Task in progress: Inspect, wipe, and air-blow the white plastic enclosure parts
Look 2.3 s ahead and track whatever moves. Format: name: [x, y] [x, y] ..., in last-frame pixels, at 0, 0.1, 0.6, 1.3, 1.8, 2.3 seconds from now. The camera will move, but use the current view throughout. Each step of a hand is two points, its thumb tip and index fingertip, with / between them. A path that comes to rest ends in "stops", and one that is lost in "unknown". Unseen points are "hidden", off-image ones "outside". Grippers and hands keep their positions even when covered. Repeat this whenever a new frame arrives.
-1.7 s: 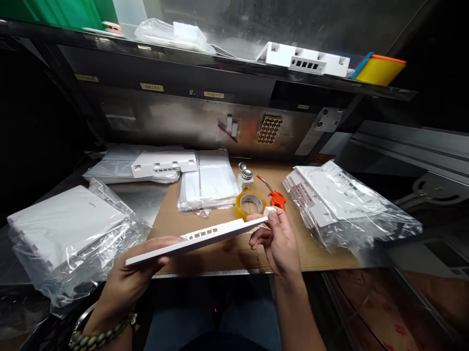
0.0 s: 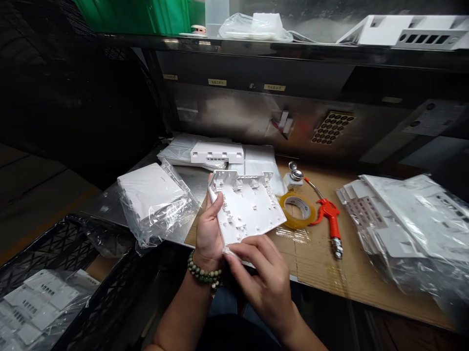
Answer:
white plastic enclosure cover: [246, 209] [247, 208] [231, 214] [230, 229] [236, 245] [241, 236]
small white wipe: [227, 251] [233, 247] [300, 224] [317, 207] [310, 199] [309, 203]
left hand: [223, 190]/[231, 180] [219, 192]/[227, 180] [183, 196]/[212, 188] [186, 205]/[208, 189] [190, 220]/[201, 194] [211, 220]/[205, 197]
right hand: [234, 255]/[231, 251] [240, 252]/[235, 248] [302, 228]/[300, 223] [322, 211]/[320, 207] [315, 204]/[313, 200] [311, 206]/[312, 203]

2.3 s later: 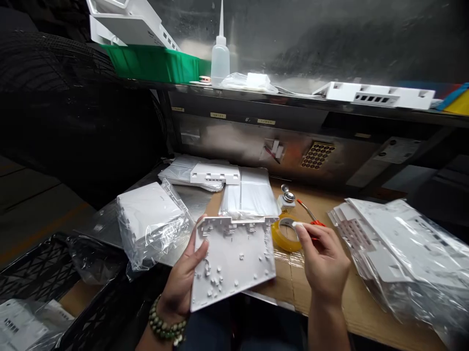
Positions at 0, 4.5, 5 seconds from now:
white plastic enclosure cover: [234, 257] [243, 259] [326, 265]
left hand: [206, 241]/[201, 217] [220, 243]/[217, 234] [262, 219]/[257, 215]
right hand: [298, 228]/[299, 226] [332, 247]/[324, 234] [387, 287]/[358, 277]

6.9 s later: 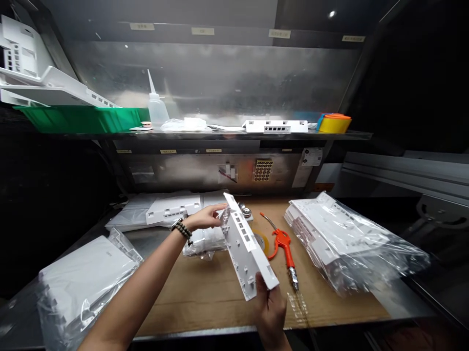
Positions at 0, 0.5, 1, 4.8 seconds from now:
white plastic enclosure cover: [247, 249] [263, 254] [249, 267] [102, 272]
clear plastic bag: [214, 228] [240, 211] [244, 270] [99, 276]
left hand: [216, 220]/[232, 205] [220, 242]/[244, 215] [228, 317]/[233, 285] unknown
right hand: [259, 280]/[256, 272] [279, 267]/[275, 269] [278, 273]/[289, 257] [257, 288]/[254, 270]

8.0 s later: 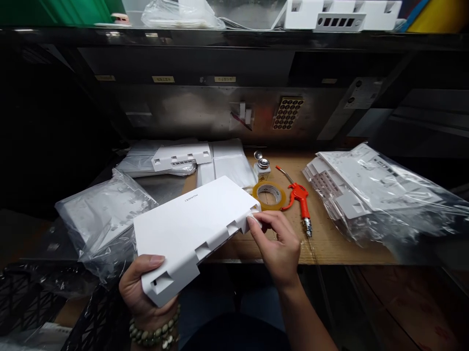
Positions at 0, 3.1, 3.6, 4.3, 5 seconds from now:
white plastic enclosure cover: [195, 230] [216, 240] [216, 231] [232, 226] [206, 220]
small white wipe: [250, 218] [286, 214] [290, 202] [293, 204] [270, 177]
left hand: [157, 257]/[145, 255] [145, 265]/[159, 243] [184, 247]/[191, 238] [195, 247]/[204, 238] [169, 214]/[186, 201]
right hand: [249, 225]/[248, 221] [284, 215]/[276, 215] [295, 200]/[288, 205] [294, 203]/[289, 207] [268, 178]/[267, 177]

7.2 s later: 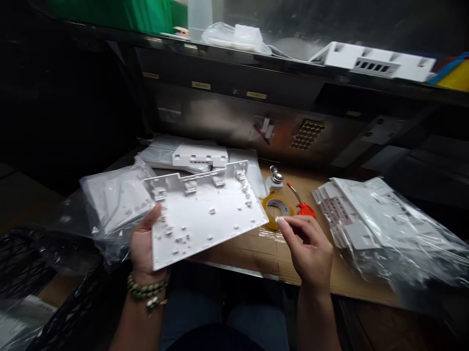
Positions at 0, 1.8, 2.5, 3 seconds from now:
white plastic enclosure cover: [207, 214] hidden [237, 231] [236, 230]
small white wipe: [279, 220] [277, 196] [250, 201] [282, 195]
right hand: [280, 222]/[279, 221] [282, 199]/[279, 197] [251, 211]/[249, 205] [283, 195]/[283, 196]

